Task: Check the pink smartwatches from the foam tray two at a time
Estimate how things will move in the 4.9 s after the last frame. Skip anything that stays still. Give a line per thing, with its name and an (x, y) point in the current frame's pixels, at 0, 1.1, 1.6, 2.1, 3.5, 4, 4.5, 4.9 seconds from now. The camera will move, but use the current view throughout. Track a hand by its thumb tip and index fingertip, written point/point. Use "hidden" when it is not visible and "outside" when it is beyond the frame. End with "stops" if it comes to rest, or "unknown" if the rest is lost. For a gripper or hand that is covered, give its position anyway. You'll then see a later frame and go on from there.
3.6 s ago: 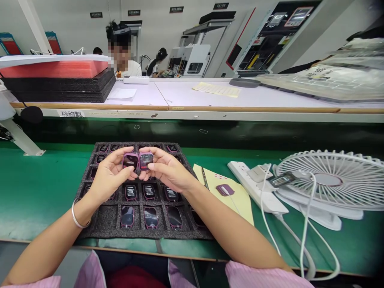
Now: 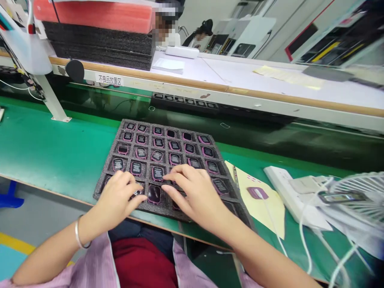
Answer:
pink smartwatch: (154, 194) (167, 137) (163, 140) (161, 145) (160, 146) (161, 145) (162, 146) (164, 149)
pink smartwatch: (176, 203) (188, 144) (182, 144) (182, 149) (187, 149) (188, 148) (189, 148) (186, 150)
left hand: (142, 195)/(141, 189) (181, 140)/(171, 134) (169, 144)/(167, 135) (166, 150)/(166, 137) (167, 150)/(167, 138) (167, 149)/(167, 137) (167, 150)/(169, 138) (170, 152)/(171, 140)
right hand: (162, 186)/(162, 182) (191, 143)/(180, 138) (189, 146)/(176, 137) (190, 150)/(176, 140) (195, 147)/(180, 139) (196, 147)/(180, 140) (197, 147)/(181, 139) (195, 150)/(180, 140)

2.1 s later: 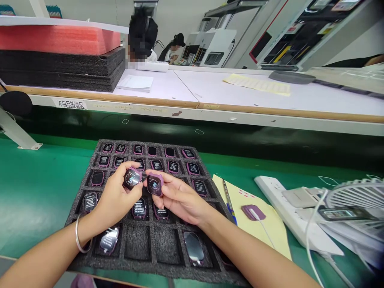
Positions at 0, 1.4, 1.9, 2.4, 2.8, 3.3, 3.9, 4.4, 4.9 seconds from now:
pink smartwatch: (133, 178) (132, 180) (132, 179) (134, 180) (136, 183) (140, 175) (144, 181) stops
pink smartwatch: (155, 184) (160, 184) (161, 184) (161, 184) (158, 187) (162, 177) (161, 181) stops
left hand: (139, 184)/(139, 167) (140, 184)/(140, 168) (140, 184)/(139, 167) (140, 185)/(141, 169) (143, 187)/(144, 171) (140, 169)/(137, 160) (145, 179)/(145, 171) (147, 183)/(145, 172) (149, 184)/(144, 172)
right hand: (162, 189)/(148, 172) (166, 185)/(152, 171) (167, 186)/(152, 172) (168, 187)/(153, 171) (166, 191)/(152, 173) (168, 173)/(156, 166) (161, 184)/(156, 172) stops

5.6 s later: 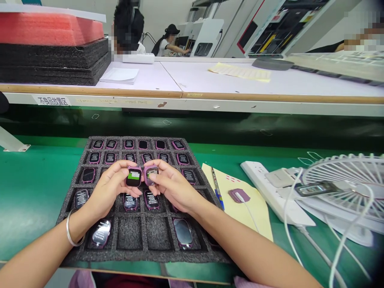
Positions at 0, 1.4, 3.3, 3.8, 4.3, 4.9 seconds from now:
pink smartwatch: (134, 177) (133, 172) hidden hidden (135, 170) (133, 139)
pink smartwatch: (151, 175) (151, 172) hidden hidden (185, 166) (155, 140)
left hand: (132, 168)/(134, 167) (138, 177)/(135, 160) unknown

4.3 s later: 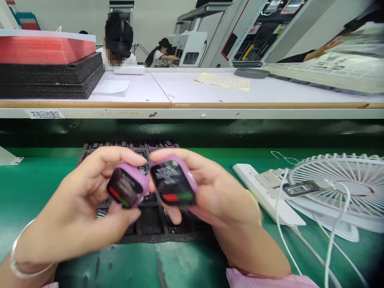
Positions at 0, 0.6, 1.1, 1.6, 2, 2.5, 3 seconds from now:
pink smartwatch: (127, 186) (127, 150) (128, 150) (129, 152) (128, 153) (131, 152) (133, 155)
pink smartwatch: (173, 182) (148, 151) (150, 150) (149, 151) (149, 152) (150, 151) (153, 154)
left hand: (139, 204)/(134, 163) (134, 153)/(129, 140) (134, 156)/(130, 138) (136, 162)/(130, 142) (137, 161)/(130, 143) (135, 162)/(132, 141) (136, 158)/(135, 145)
right hand: (173, 181)/(141, 154) (151, 149)/(143, 141) (150, 157)/(145, 141) (148, 162)/(144, 141) (148, 162)/(143, 142) (149, 163)/(145, 141) (147, 157)/(146, 144)

